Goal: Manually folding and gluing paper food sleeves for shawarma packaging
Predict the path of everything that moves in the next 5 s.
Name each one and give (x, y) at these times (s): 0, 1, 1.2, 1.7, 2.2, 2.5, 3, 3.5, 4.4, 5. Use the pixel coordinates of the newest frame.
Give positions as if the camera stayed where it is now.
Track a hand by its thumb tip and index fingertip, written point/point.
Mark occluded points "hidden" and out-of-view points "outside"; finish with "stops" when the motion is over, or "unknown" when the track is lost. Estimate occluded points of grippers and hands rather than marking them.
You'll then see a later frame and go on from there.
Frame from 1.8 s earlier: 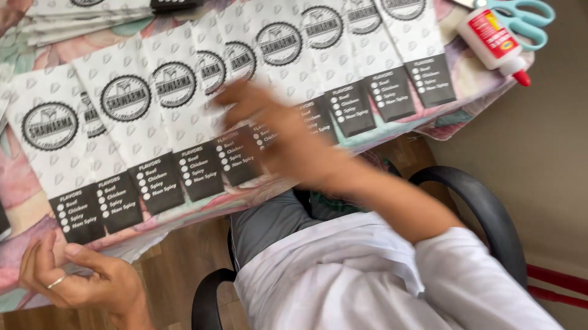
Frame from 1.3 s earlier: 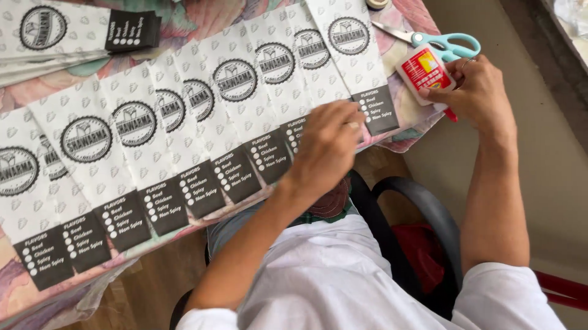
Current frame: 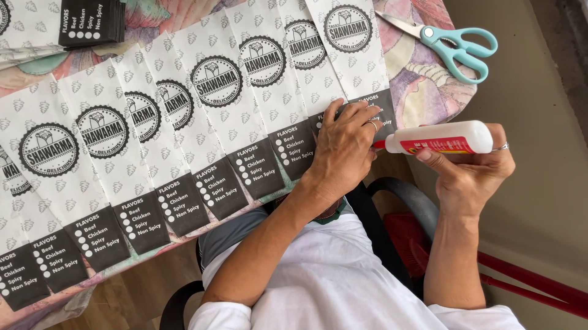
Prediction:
white glue bottle with red nozzle: (439, 139) (455, 138) (437, 139) (450, 137) (432, 143) (395, 152) (388, 155) (403, 153) (437, 148) (327, 178)
left hand: (373, 151)/(377, 128) (376, 137)/(375, 130) (362, 131)/(374, 127) (366, 131)/(375, 126) (333, 148)/(333, 147) (342, 167)/(335, 146) (332, 163)/(332, 152) (337, 152)/(336, 144) (316, 150)/(327, 144) (298, 183)/(298, 164)
right hand: (420, 149)/(463, 145) (435, 145)/(484, 147) (421, 146)/(464, 145) (435, 142)/(478, 146) (422, 152)/(464, 143) (382, 161)/(422, 157) (380, 163)/(424, 159) (393, 159)/(434, 155) (426, 153)/(469, 147) (328, 187)/(359, 168)

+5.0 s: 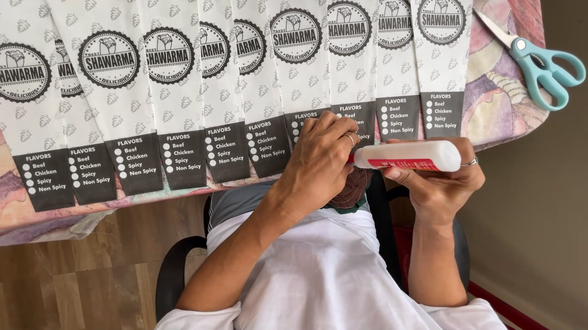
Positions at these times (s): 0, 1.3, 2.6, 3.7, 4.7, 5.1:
white glue bottle with red nozzle: (406, 156) (438, 156) (379, 155) (376, 157) (345, 158) (308, 162)
left hand: (347, 161)/(356, 142) (337, 141)/(356, 141) (306, 173)/(310, 149) (295, 151)/(308, 151) (270, 169)/(268, 157) (262, 179)/(266, 159)
right hand: (388, 170)/(425, 159) (417, 164)/(459, 173) (358, 172)/(394, 157) (358, 170)/(396, 165) (328, 173)/(364, 160) (294, 181)/(326, 157)

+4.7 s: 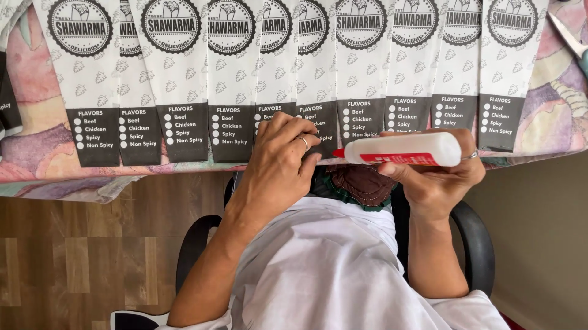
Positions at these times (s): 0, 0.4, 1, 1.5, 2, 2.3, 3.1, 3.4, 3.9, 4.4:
white glue bottle with red nozzle: (401, 150) (363, 150) (400, 150) (368, 152) (368, 152) (419, 152) (329, 146) (315, 146) (342, 148) (350, 146)
left hand: (317, 154)/(317, 141) (308, 163)/(316, 142) (321, 163)/(318, 142) (309, 146)/(318, 146) (297, 147)/(317, 141) (287, 147)/(315, 138) (273, 169)/(274, 143) (274, 168)/(275, 144) (276, 156)/(276, 145) (253, 151)/(276, 142)
right hand: (382, 164)/(421, 155) (345, 168)/(382, 146) (380, 164)/(421, 161) (346, 167)/(384, 146) (353, 168)/(386, 157) (404, 165)/(455, 180) (311, 165)/(347, 139) (298, 168)/(332, 138) (323, 165)/(371, 146) (334, 164)/(375, 156)

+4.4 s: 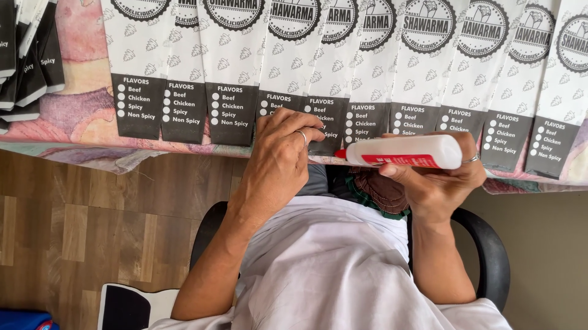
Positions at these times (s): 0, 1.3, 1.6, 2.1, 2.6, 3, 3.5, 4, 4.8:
white glue bottle with red nozzle: (402, 152) (322, 139) (323, 138) (349, 141) (348, 146) (330, 141) (307, 127) (279, 124) (300, 125)
left hand: (295, 144)/(321, 138) (262, 159)/(269, 134) (265, 158)/(269, 134) (266, 148)/(270, 134) (256, 144)/(271, 134) (241, 150)/(270, 131) (220, 136)/(219, 125) (216, 157)/(219, 128) (221, 143)/(216, 130)
right hand: (382, 169)/(428, 166) (303, 160)/(338, 137) (304, 158)/(340, 142) (330, 159)/(367, 154) (328, 162)/(368, 147) (311, 158)/(351, 139) (291, 146)/(328, 133) (261, 143)/(292, 120) (286, 144)/(330, 133)

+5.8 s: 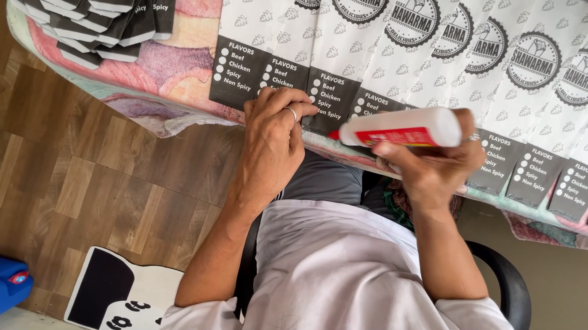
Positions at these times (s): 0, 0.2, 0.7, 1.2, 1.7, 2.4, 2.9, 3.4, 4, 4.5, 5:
white glue bottle with red nozzle: (399, 128) (413, 129) (316, 100) (319, 96) (357, 108) (326, 102) (363, 97) (266, 77) (241, 66) (285, 80) (280, 82)
left hand: (287, 121)/(315, 111) (267, 107)/(281, 99) (254, 126)/(258, 99) (253, 126)/(256, 100) (260, 117)/(256, 103) (247, 114)/(259, 100) (228, 100)/(239, 86) (218, 111)/(218, 82) (212, 116)/(214, 81) (223, 102)/(219, 82) (207, 104)/(219, 81)
right hand: (376, 142)/(420, 134) (390, 143)/(445, 155) (296, 119)/(335, 106) (301, 116)/(339, 101) (334, 124)/(381, 125) (307, 119)/(354, 104) (340, 116)/(397, 104) (248, 96)/(288, 78) (225, 89)/(267, 70) (269, 102)/(315, 78) (262, 101)/(308, 86)

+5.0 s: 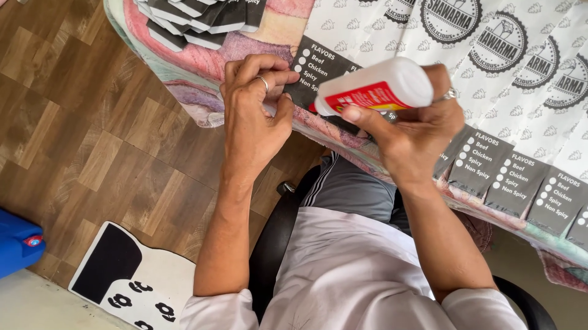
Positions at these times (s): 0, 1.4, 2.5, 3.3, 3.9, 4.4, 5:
white glue bottle with red nozzle: (372, 90) outside outside stops
black and white shawarma paper sleeve: (579, 229) (579, 229) (579, 229) outside outside outside outside
left hand: (282, 100)/(300, 79) (381, 128)/(390, 109) outside outside outside outside outside
right hand: (346, 106)/(396, 97) outside outside outside outside outside outside

